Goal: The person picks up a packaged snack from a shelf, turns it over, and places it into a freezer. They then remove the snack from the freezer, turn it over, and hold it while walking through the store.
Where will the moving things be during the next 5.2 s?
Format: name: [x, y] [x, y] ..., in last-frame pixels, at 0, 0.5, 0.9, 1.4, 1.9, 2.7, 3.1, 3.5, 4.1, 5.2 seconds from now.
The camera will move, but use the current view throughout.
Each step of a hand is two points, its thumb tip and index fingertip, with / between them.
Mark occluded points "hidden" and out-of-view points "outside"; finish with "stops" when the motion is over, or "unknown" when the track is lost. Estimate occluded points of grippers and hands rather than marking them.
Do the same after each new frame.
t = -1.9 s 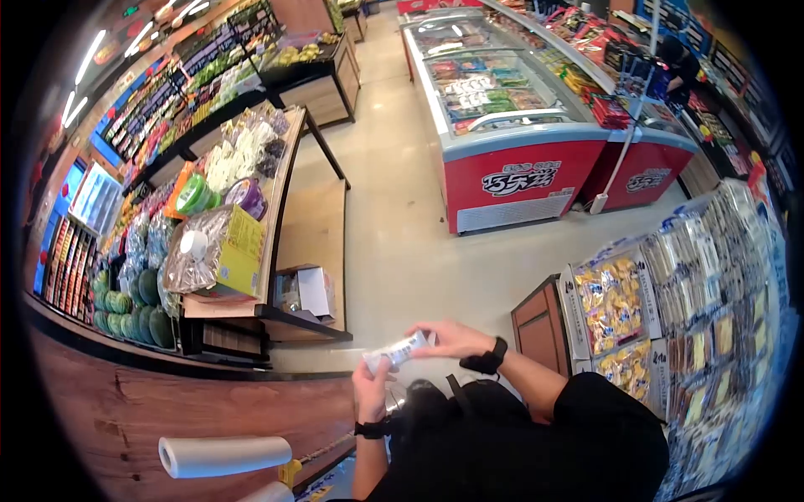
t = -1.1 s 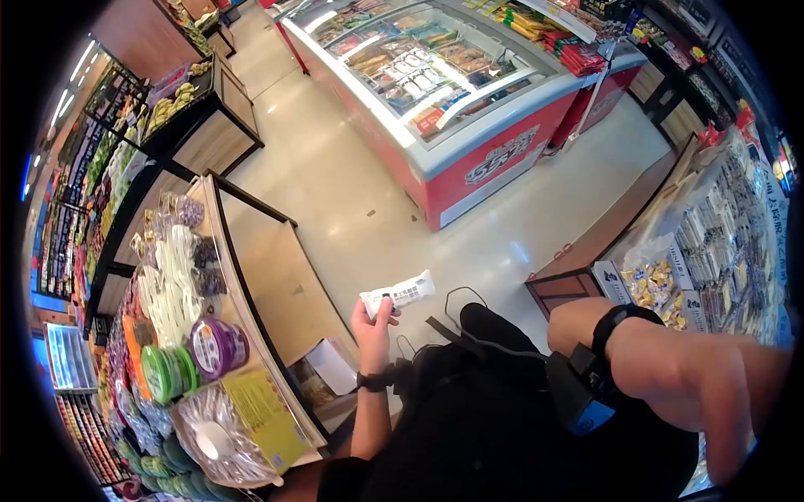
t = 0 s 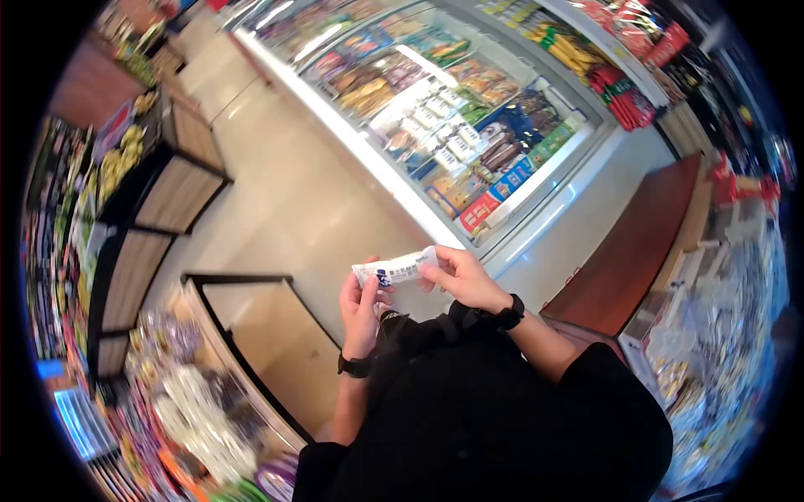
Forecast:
white snack packet with blue print: [396, 269] [377, 180] [441, 137] [476, 104] [478, 101] [490, 128] hidden hidden hidden hidden
left hand: [373, 277]/[374, 260] [361, 186]/[365, 182] [418, 137]/[419, 135] [451, 103]/[454, 103] [460, 105]/[463, 107] [444, 241]/[445, 251] [458, 400]/[454, 401] [457, 468]/[447, 464] [555, 453]/[547, 453] [556, 495]/[558, 491]
right hand: [423, 268]/[414, 263] [406, 200]/[406, 202] [461, 165]/[463, 167] [490, 129]/[493, 132] [496, 132]/[500, 141] [467, 291]/[470, 288] [450, 446]/[454, 437] outside [511, 491]/[512, 482] outside

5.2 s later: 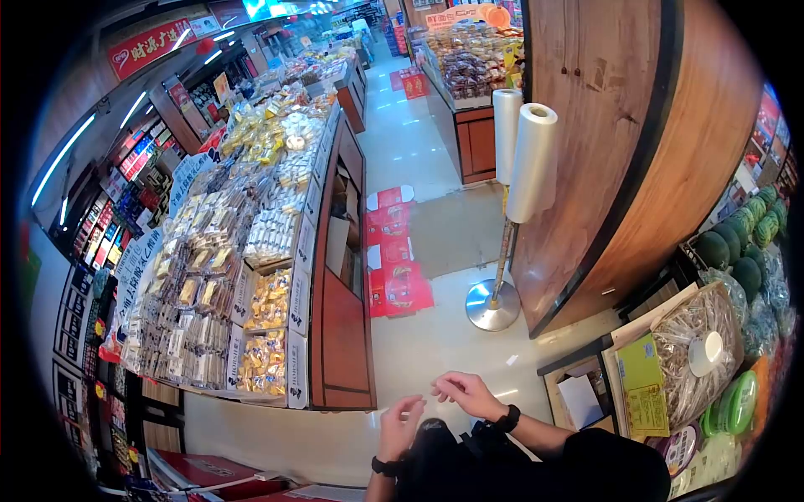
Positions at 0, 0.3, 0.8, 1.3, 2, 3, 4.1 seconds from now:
left hand: [420, 405]/[418, 398] [428, 403]/[419, 392] [372, 365]/[377, 362] [371, 353]/[369, 347] [380, 328]/[380, 330] [343, 304]/[347, 305] [345, 246]/[347, 248]
right hand: [439, 384]/[432, 384] [462, 361]/[450, 365] [417, 332]/[401, 346] [393, 314]/[385, 325] [438, 303]/[430, 310] [385, 267]/[381, 277] [345, 237]/[346, 241]

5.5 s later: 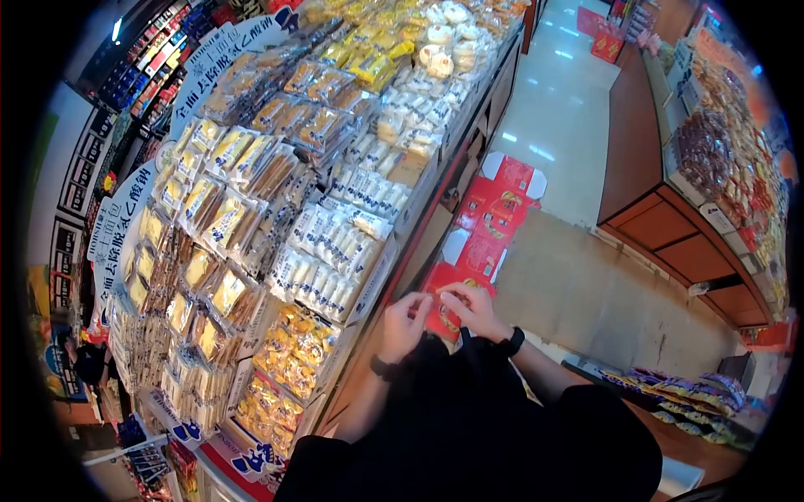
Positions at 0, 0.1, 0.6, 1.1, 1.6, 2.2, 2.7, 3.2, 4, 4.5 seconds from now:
left hand: [429, 301]/[429, 300] [422, 291]/[424, 290] [407, 218]/[408, 217] [410, 201]/[399, 197] [400, 193]/[384, 204] [389, 196]/[368, 206] [370, 206]/[360, 207] stops
right hand: [445, 298]/[440, 294] [442, 288]/[437, 284] [410, 209]/[413, 210] [400, 190]/[404, 187] [392, 178]/[394, 181] [388, 190]/[391, 196] [390, 186]/[395, 194] stops

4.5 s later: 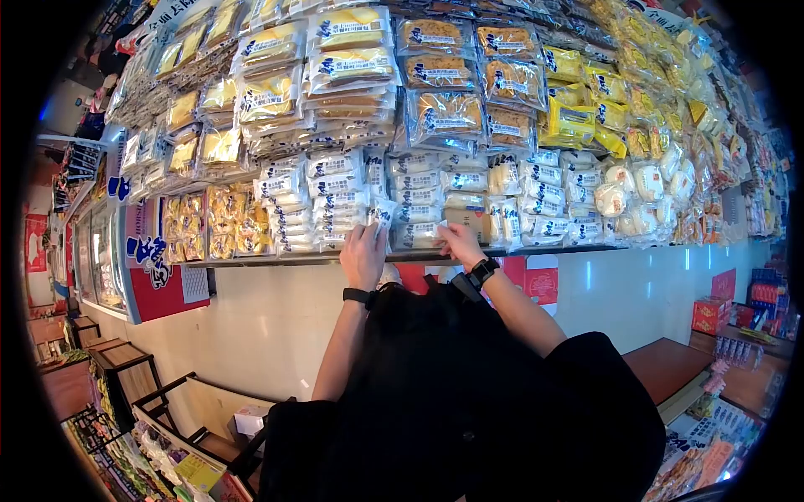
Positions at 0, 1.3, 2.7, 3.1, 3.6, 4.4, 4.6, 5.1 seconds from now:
pair of white snack packets with blue print: [418, 235] [446, 235] [204, 359] [179, 360] [153, 380] [121, 370] [118, 370] [98, 375]
left hand: [382, 231]/[377, 226] [435, 238]/[429, 223] [199, 375]/[199, 367] [179, 374]/[181, 369] [154, 391]/[155, 390] [121, 380]/[121, 378] [117, 380]/[118, 379] [92, 398]/[91, 400]
right hand: [439, 228]/[435, 234] [452, 231]/[454, 232] [186, 349]/[192, 346] [160, 350]/[164, 347] [138, 368]/[142, 369] [111, 363]/[114, 362] [109, 362]/[112, 362] [93, 370]/[93, 368]

